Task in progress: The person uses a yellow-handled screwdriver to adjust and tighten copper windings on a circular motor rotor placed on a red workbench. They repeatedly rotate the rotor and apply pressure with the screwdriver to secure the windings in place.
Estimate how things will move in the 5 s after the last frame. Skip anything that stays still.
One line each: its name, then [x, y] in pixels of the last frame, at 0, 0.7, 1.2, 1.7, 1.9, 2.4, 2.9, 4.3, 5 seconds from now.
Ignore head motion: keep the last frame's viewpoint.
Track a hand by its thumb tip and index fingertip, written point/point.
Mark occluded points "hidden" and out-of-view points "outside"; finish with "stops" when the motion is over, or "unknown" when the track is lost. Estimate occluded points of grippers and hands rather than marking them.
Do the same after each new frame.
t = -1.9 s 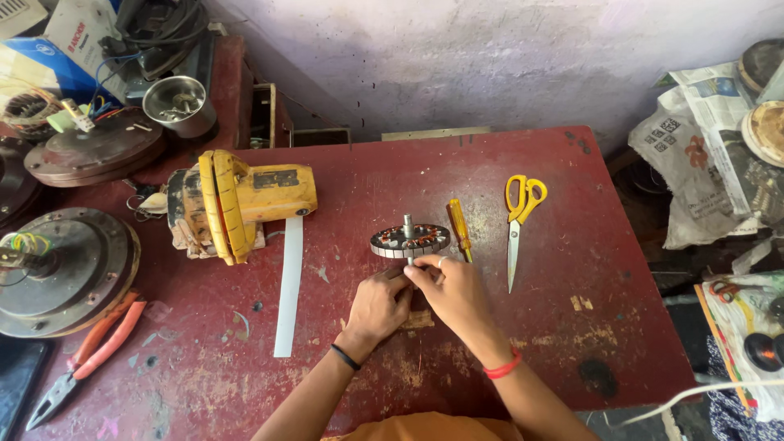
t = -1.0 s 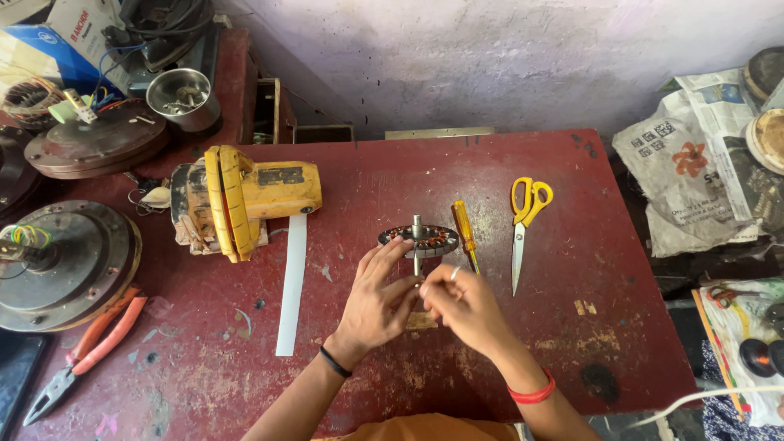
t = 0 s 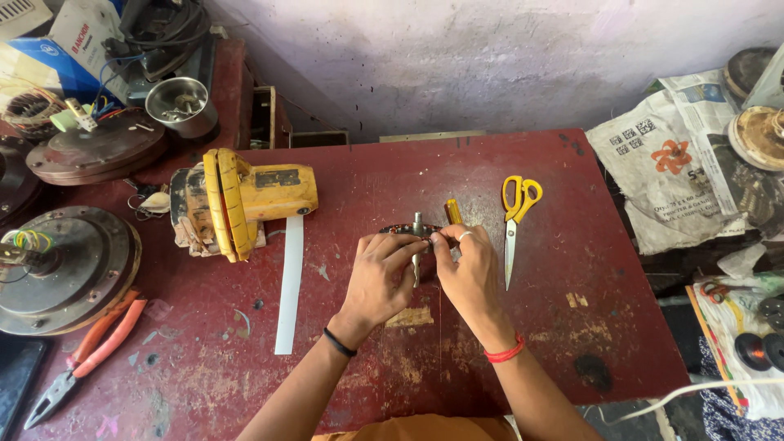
yellow-handled screwdriver: [454, 217] [454, 217] [454, 217] [454, 217] [454, 217] [454, 217] [454, 217] [418, 184] [388, 161]
left hand: [409, 264]/[422, 242] [405, 273]/[416, 238] [404, 267]/[410, 229] [403, 265]/[414, 241] [409, 264]/[414, 239] [398, 263]/[415, 236] [415, 262]/[418, 236] [421, 254]/[411, 234] [420, 255]/[409, 238]
right hand: [436, 237]/[440, 236] [449, 241]/[448, 243] [421, 278]/[419, 278] [426, 266]/[420, 265] [425, 265]/[421, 265] [422, 270]/[418, 266] [428, 323]/[425, 325] [430, 223]/[434, 223] [409, 207]/[409, 205]

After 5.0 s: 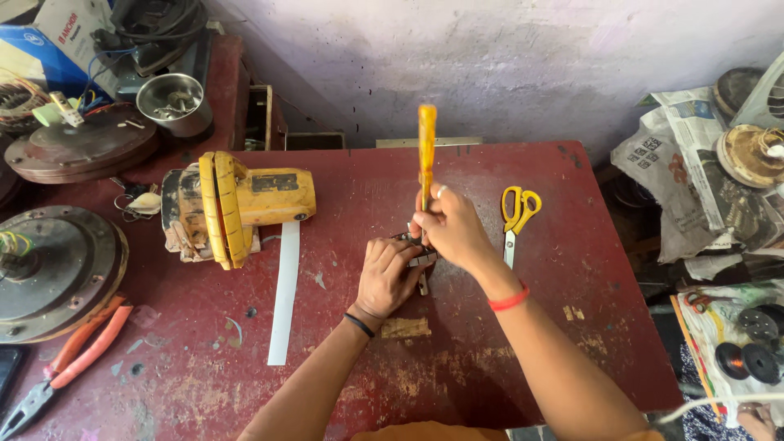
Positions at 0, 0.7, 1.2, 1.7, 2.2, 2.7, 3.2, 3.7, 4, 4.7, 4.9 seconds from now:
yellow-handled screwdriver: [426, 175] [441, 169] [558, 190] [523, 208] [483, 189] [479, 268] [498, 215] [561, 253] [486, 263] [463, 233] [463, 233]
left hand: [426, 262]/[417, 245] [411, 267]/[415, 249] [421, 262]/[425, 240] [424, 243]/[415, 223] [424, 236]/[411, 227] [415, 228]/[406, 226] [421, 238]/[411, 232] [423, 235]/[406, 233] [426, 238]/[421, 222] stops
right hand: [418, 213]/[419, 211] [424, 228]/[430, 217] [485, 213]/[495, 207] [459, 224]/[462, 221] [437, 213]/[442, 210] [430, 237]/[434, 237] [439, 232]/[441, 231] [480, 237]/[484, 236] [476, 270]/[487, 269] [424, 258]/[422, 256] [427, 274]/[424, 277]

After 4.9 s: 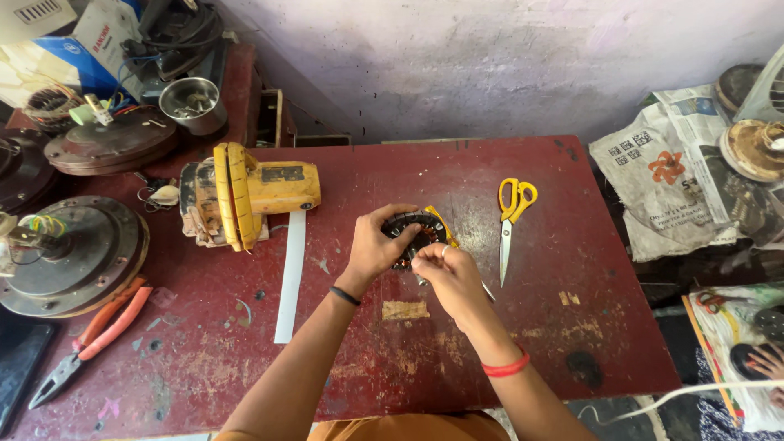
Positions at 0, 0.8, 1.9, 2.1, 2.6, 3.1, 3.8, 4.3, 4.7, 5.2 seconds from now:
left hand: [418, 228]/[416, 210] [417, 223]/[412, 206] [408, 239]/[424, 215] [408, 241]/[423, 214] [434, 249]/[427, 236] [428, 249]/[428, 234] [425, 241]/[421, 226] [421, 246]/[432, 232] [421, 239]/[420, 224] [403, 232]/[411, 219]
right hand: [417, 260]/[415, 264] [422, 298]/[424, 315] [421, 246]/[427, 246] [423, 247]/[428, 246] [434, 280]/[436, 281] [443, 228]/[441, 228] [433, 224]/[433, 227] [438, 221]/[439, 221] [445, 244]/[445, 239] [418, 261]/[420, 261]

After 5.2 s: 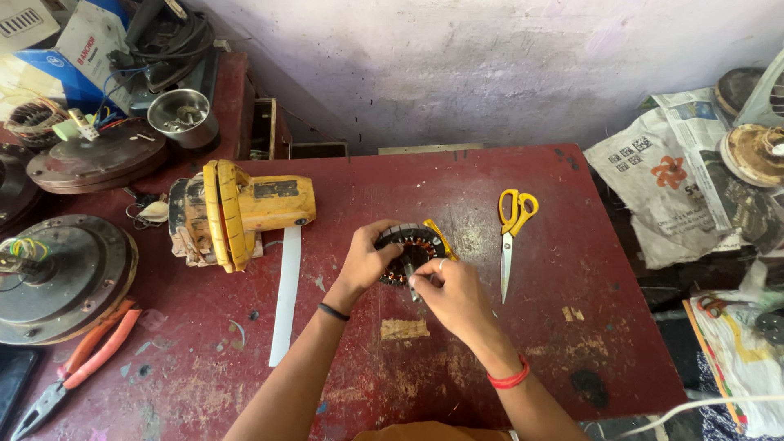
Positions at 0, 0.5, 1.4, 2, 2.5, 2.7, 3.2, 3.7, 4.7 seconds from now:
round motor rotor with copper windings: [408, 254] [398, 249] [392, 249] [400, 252] stops
yellow-handled screwdriver: [448, 251] [448, 251] [448, 251] [448, 251] [448, 251] [448, 251] [448, 251] [456, 228] [394, 167]
left hand: [400, 248]/[408, 233] [395, 228]/[394, 216] [366, 215]/[380, 228] [371, 218]/[387, 228] [392, 231]/[389, 228] [395, 230]/[390, 227] [386, 231]/[390, 227] [398, 237]/[387, 211] [394, 236]/[387, 224]
right hand: [416, 278]/[417, 278] [429, 305]/[431, 307] [404, 239]/[403, 240] [421, 350]/[422, 343] [404, 241]/[406, 245] [428, 287]/[426, 291] [464, 286]/[470, 276] [468, 261]/[472, 262] [399, 207]/[404, 200]

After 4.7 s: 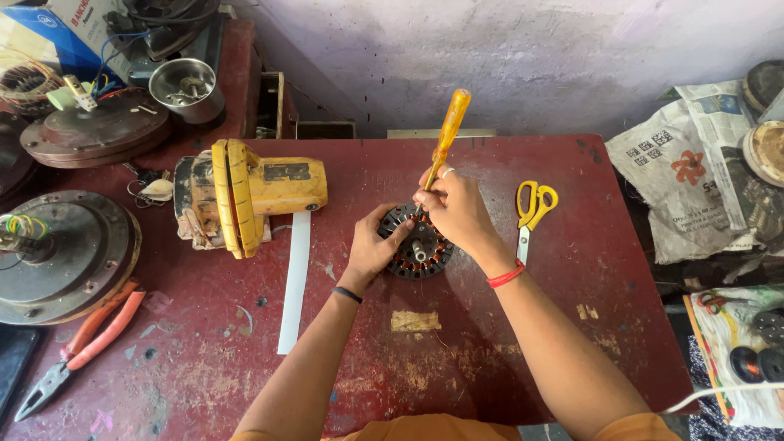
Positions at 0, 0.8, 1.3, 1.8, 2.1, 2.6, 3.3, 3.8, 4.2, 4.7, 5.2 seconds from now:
yellow-handled screwdriver: [440, 156] [472, 175] [464, 190] [443, 245] [438, 232] [452, 245] [461, 211] [483, 180] [467, 173] [479, 227] [464, 219]
right hand: [419, 194]/[425, 187] [436, 199]/[438, 191] [426, 210]/[427, 204] [416, 223]/[420, 224] [414, 220]/[421, 224] [423, 230]/[420, 224] [435, 203]/[428, 216] [456, 164]/[456, 184] [442, 163]/[439, 181] [452, 199]/[453, 222] [436, 193]/[440, 218]

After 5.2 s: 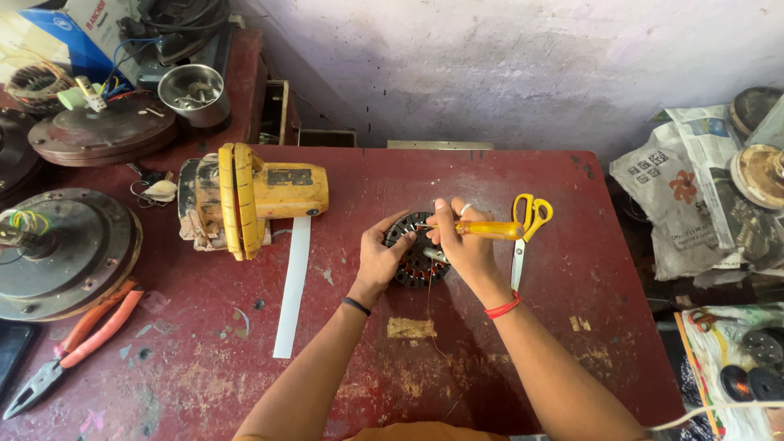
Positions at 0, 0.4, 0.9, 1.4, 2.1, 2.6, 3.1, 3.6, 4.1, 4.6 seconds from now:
round motor rotor with copper windings: [418, 250] [416, 248] [416, 248] [413, 250] [414, 250] [416, 250] [415, 251] [417, 252] [430, 259] [439, 260]
yellow-handled screwdriver: [464, 228] [467, 236] [459, 227] [459, 230] [456, 243] [476, 234] [469, 236] [498, 269] [481, 333] [481, 333]
left hand: [414, 235]/[411, 213] [413, 234]/[409, 212] [414, 234]/[410, 215] [412, 235]/[410, 216] [410, 236]/[408, 217] [410, 234]/[409, 216] [410, 235]/[409, 216] [413, 225]/[412, 219] [431, 248]/[432, 232] [421, 268]/[443, 265]
right hand: [437, 203]/[441, 227] [448, 205]/[452, 231] [439, 199]/[435, 223] [438, 199]/[434, 221] [438, 208]/[431, 232] [456, 204]/[446, 221] [453, 202]/[443, 222] [486, 274]/[502, 278] [446, 272]/[443, 260] [447, 288]/[444, 284]

